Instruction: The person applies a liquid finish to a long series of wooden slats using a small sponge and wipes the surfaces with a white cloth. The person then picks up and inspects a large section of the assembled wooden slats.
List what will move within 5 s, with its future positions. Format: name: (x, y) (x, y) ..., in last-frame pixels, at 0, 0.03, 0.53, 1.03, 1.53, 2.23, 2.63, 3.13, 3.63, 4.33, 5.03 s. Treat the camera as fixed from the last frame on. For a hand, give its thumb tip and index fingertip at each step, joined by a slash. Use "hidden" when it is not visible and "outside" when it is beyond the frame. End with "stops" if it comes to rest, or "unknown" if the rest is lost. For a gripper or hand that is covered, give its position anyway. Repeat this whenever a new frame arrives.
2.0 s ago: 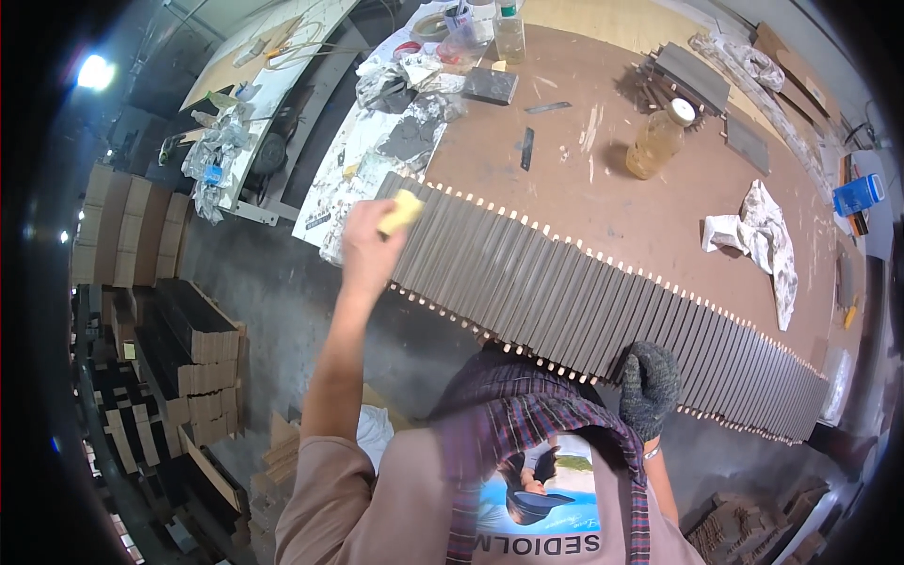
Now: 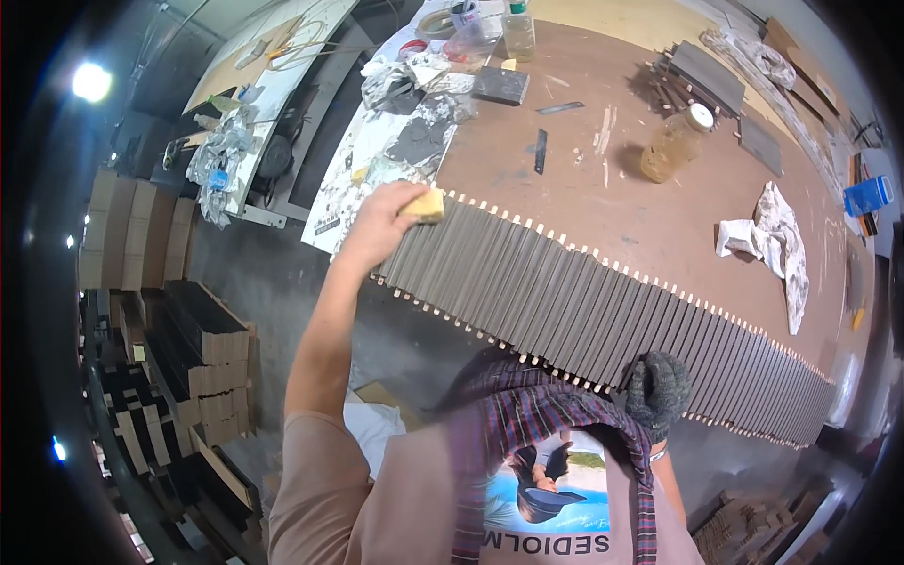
yellow sponge: (425, 206) (426, 213) (447, 209) (446, 196) (404, 292) (425, 297) (480, 195) (439, 201) (380, 286) (435, 237) (435, 237)
left hand: (408, 222)/(419, 198) (406, 232)/(417, 209) (430, 211)/(441, 186) (426, 196)/(437, 171) (389, 294)/(404, 271) (417, 306)/(434, 277) (463, 202)/(475, 175) (435, 211)/(441, 183) (371, 287)/(385, 258) (397, 217)/(402, 186) (391, 66)/(398, 64)
right hand: (637, 367)/(648, 356) (638, 367)/(649, 356) (638, 367)/(649, 356) (637, 367)/(647, 356) (637, 366)/(647, 356) (637, 367)/(648, 356) (638, 366)/(649, 355) (639, 366)/(648, 355) (638, 366)/(647, 355) (648, 358)/(654, 355) (658, 353)/(664, 361)

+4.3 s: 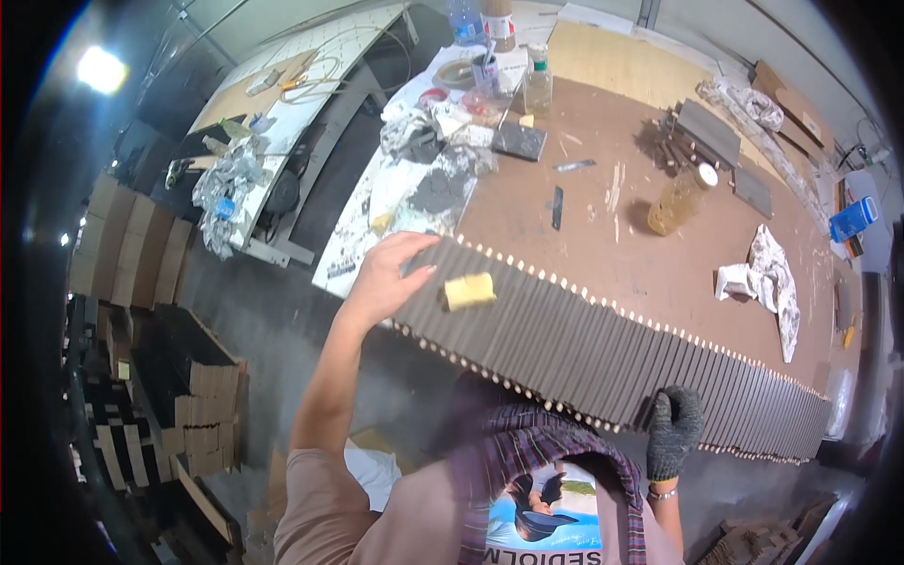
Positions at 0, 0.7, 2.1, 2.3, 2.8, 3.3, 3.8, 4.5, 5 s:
small red-rimmed plastic cup: (435, 100) (435, 100) (440, 78) (432, 70) (412, 65) (444, 104) (433, 93) stops
left hand: (429, 270)/(435, 239) (410, 114)/(417, 113) (428, 86)/(439, 84) (424, 82)/(429, 78) (408, 82)/(409, 77) (428, 117)/(438, 114) (427, 117)/(435, 105) (425, 210)/(438, 195) (422, 229)/(435, 218)
right hand: (661, 399)/(666, 395) (669, 393)/(674, 399) (675, 404)/(680, 410) (673, 403)/(677, 411) (675, 409)/(680, 413) (676, 411)/(679, 417) (677, 411)/(681, 414) (674, 396)/(677, 403) (671, 393)/(675, 401)

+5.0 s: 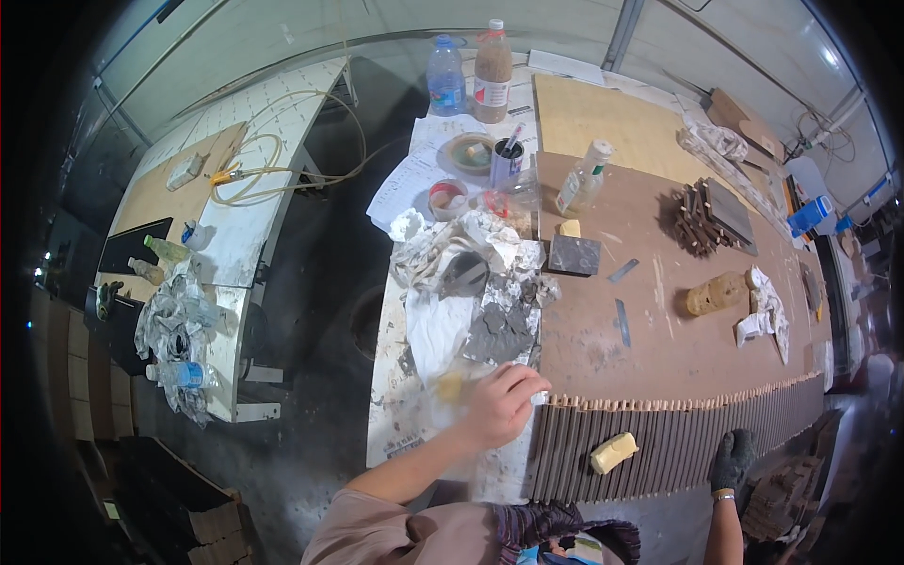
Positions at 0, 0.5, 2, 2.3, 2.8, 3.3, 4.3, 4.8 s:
yellow sponge: (613, 452) (613, 452) (539, 416) (529, 398) (596, 444) (588, 455) (542, 515) (524, 503)
left hand: (524, 396)/(544, 385) (530, 420)/(546, 408) (520, 423)/(522, 415) (519, 406)/(515, 397) (571, 443)/(571, 433) (566, 457)/(567, 449) (518, 514)/(521, 490) (500, 506)/(505, 482)

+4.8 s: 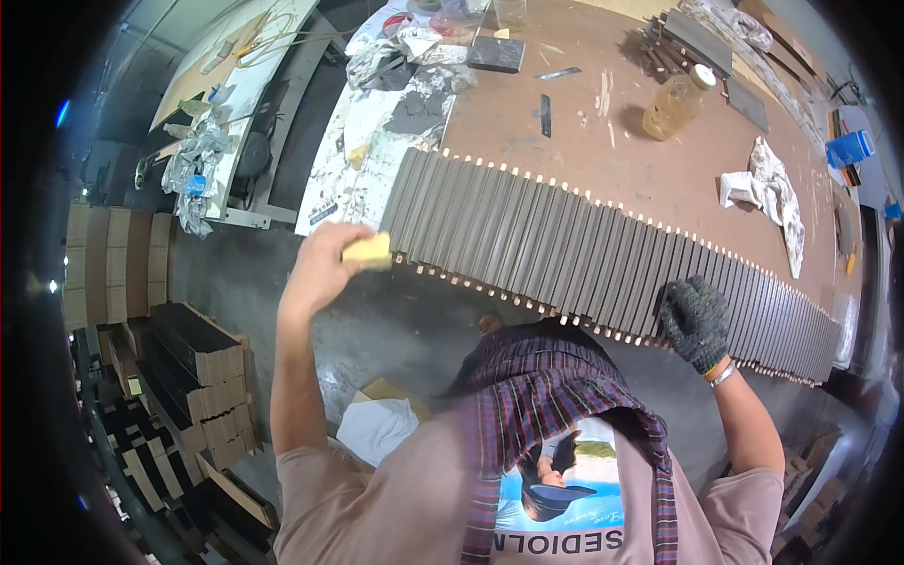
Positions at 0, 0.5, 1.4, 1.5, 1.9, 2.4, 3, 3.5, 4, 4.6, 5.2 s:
yellow sponge: (367, 250) (418, 158) (447, 155) (449, 174) (459, 166) (515, 179) (468, 255) (512, 152) (556, 199) (537, 269) (560, 303)
left hand: (358, 261)/(367, 234) (408, 162)/(416, 134) (435, 178)/(442, 149) (435, 194)/(442, 167) (450, 189)/(456, 164) (503, 188)/(504, 179) (460, 270)/(464, 251) (499, 169)/(509, 143) (536, 211)/(553, 184) (520, 276)/(541, 252) (546, 304)/(567, 281)
right hand: (666, 309)/(669, 295) (666, 308)/(670, 294) (665, 305)/(668, 292) (665, 305)/(667, 293) (664, 302)/(669, 292) (676, 290)/(678, 290) (674, 294)/(676, 291) (659, 306)/(666, 295) (654, 310)/(662, 297) (653, 303)/(659, 291) (658, 298)/(664, 287)

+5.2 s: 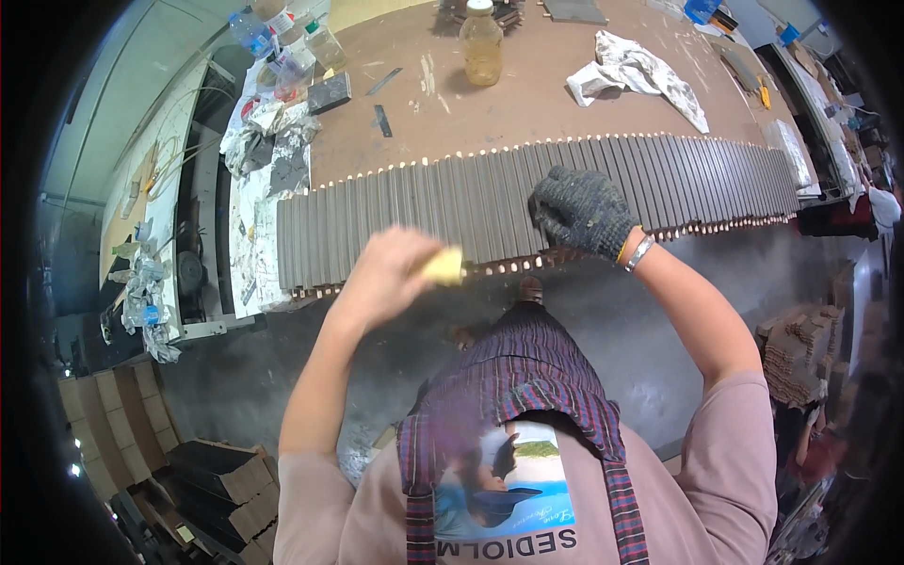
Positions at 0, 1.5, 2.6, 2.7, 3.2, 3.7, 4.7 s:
yellow sponge: (444, 266) (529, 192) (564, 246) (548, 267) (559, 258) (591, 226) (365, 320)
left hand: (432, 273)/(440, 243) (509, 228)/(507, 192) (533, 272)/(543, 246) (517, 286)/(528, 260) (532, 280)/(543, 257) (568, 257)/(562, 227) (371, 332)/(351, 309)
right hand: (543, 215)/(544, 203) (642, 248)/(639, 228) (642, 243)/(639, 224) (643, 240)/(641, 221) stops

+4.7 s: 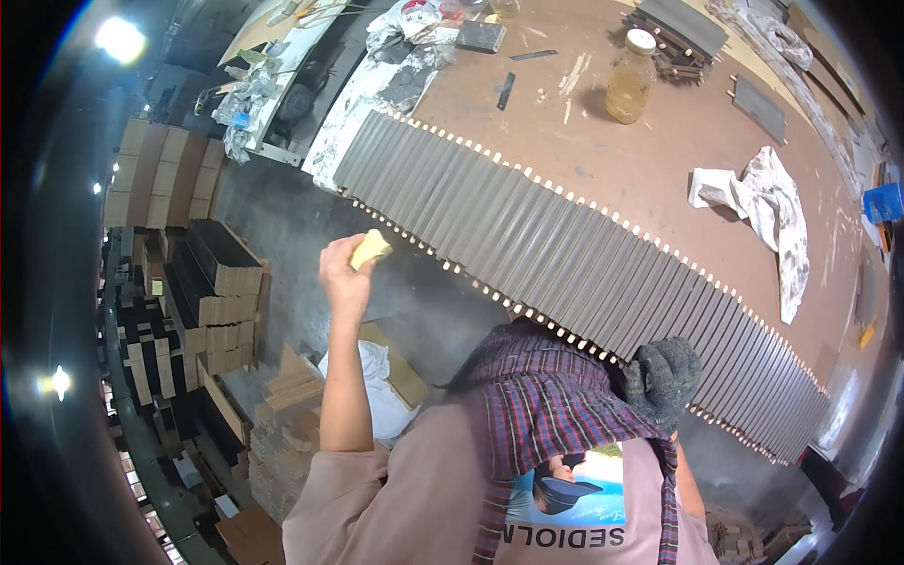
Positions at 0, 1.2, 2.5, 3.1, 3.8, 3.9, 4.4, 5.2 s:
yellow sponge: (370, 250) (344, 198) (346, 181) (355, 167) (355, 167) (355, 167) (357, 174) (325, 170)
left hand: (376, 259)/(371, 233) (339, 209)/(332, 186) (338, 184)/(349, 171) (344, 204)/(343, 190) (362, 203)/(361, 199) (351, 193)/(346, 186) (352, 178)/(359, 164) (326, 175)/(334, 163)

